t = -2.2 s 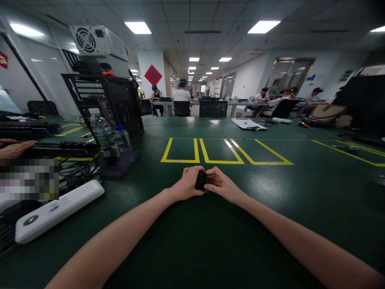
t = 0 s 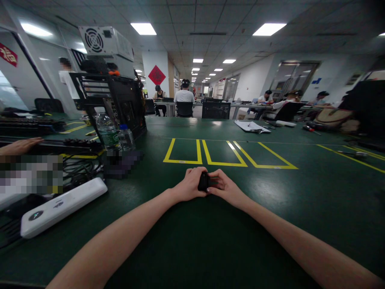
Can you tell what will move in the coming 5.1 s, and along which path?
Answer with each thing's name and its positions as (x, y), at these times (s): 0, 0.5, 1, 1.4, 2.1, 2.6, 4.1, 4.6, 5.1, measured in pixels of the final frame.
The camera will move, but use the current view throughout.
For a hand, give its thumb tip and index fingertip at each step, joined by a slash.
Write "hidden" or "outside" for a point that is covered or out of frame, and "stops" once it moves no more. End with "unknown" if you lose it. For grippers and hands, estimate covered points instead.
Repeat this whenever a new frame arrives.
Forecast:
black computer mouse: (203, 181) (203, 181) (204, 182) (204, 182) (204, 182) (204, 182) (202, 176) (179, 196) (112, 218)
left hand: (209, 194)/(210, 174) (209, 194)/(210, 174) (210, 193)/(210, 174) (210, 194)/(210, 174) (210, 195)/(210, 174) (210, 195)/(210, 174) (210, 186)/(205, 171) (183, 210)/(184, 186) (120, 237)/(125, 203)
right hand: (210, 190)/(209, 177) (210, 189)/(209, 178) (210, 188)/(208, 178) (210, 185)/(208, 176) (210, 186)/(208, 177) (210, 187)/(208, 176) (214, 188)/(213, 177) (190, 195)/(187, 189) (114, 223)/(120, 208)

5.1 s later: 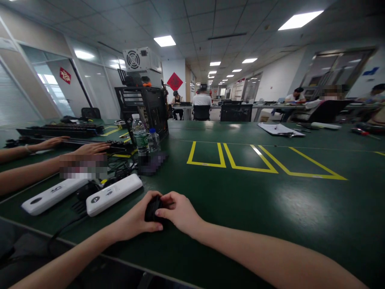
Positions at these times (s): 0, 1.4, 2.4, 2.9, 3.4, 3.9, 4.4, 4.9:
black computer mouse: (154, 210) (175, 199) (226, 179) (229, 182) (229, 185) stops
left hand: (161, 226)/(163, 197) (180, 219)/(180, 178) (235, 191)/(226, 167) (235, 195)/(234, 171) (234, 197)/(237, 174) (236, 199)/(237, 177) stops
right hand: (157, 214)/(159, 201) (173, 210)/(177, 190) (233, 181)/(227, 170) (236, 182)/(232, 176) (239, 187)/(236, 181) (236, 191)/(233, 182) (236, 191)/(233, 182) (235, 188)/(232, 182)

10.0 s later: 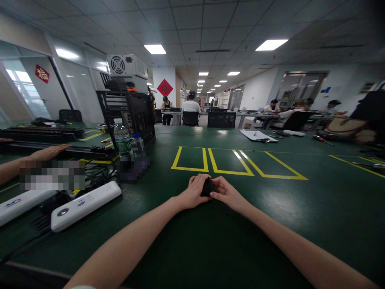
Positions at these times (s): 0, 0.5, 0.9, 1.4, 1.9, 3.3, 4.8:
right hand: (212, 193)/(211, 184) (213, 192)/(211, 184) (212, 188)/(211, 183) stops

